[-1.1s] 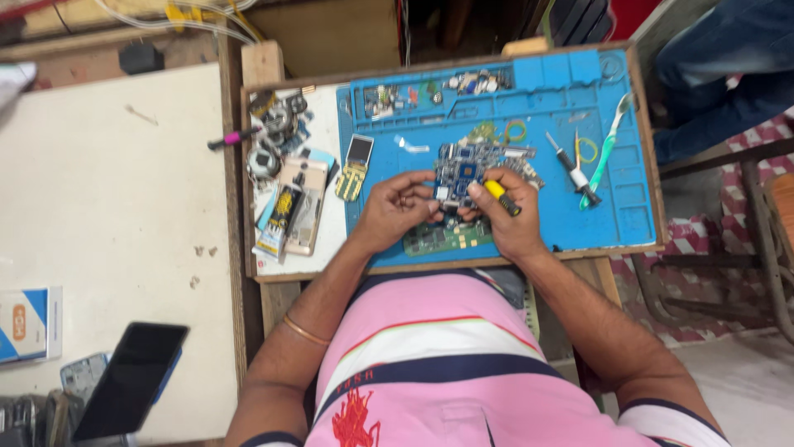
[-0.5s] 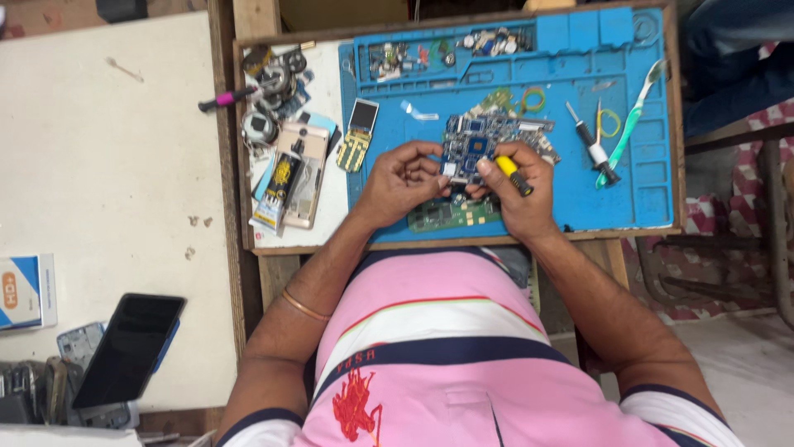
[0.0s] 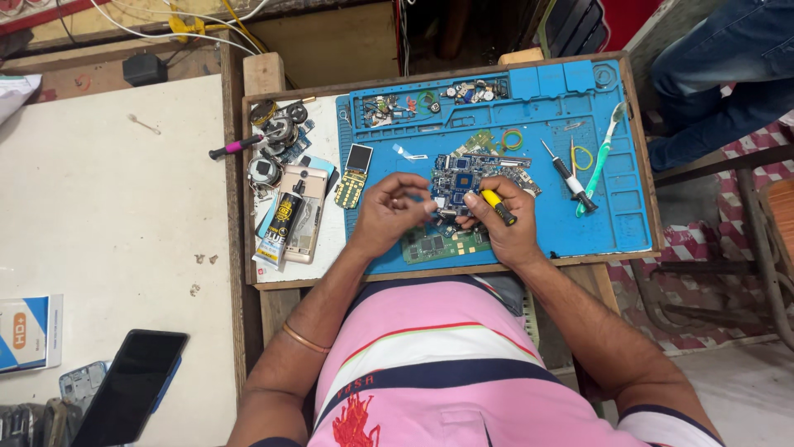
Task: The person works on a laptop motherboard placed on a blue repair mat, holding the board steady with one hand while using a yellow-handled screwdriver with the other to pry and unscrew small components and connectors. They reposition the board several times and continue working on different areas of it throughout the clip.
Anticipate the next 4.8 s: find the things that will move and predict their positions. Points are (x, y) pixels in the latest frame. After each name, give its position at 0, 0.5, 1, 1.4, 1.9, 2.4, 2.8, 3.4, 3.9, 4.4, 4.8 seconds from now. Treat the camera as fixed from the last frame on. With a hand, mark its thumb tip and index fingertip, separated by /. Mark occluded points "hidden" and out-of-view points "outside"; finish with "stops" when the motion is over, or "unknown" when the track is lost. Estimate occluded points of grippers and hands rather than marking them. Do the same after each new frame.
left hand: (430, 204)/(426, 184) (512, 437)/(555, 419) outside outside outside outside outside (421, 173)/(416, 146) (452, 238)/(424, 158) (451, 234)/(426, 162) (448, 235)/(423, 165)

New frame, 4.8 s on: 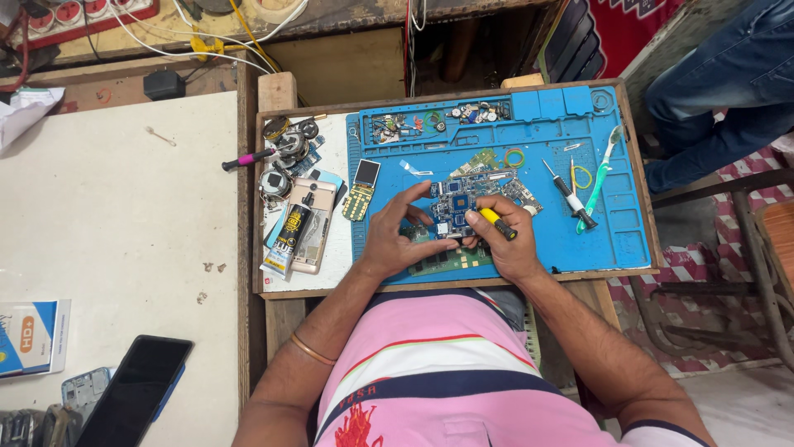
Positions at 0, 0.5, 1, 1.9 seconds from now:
left hand: (451, 250)/(427, 181) (432, 218)/(428, 190) stops

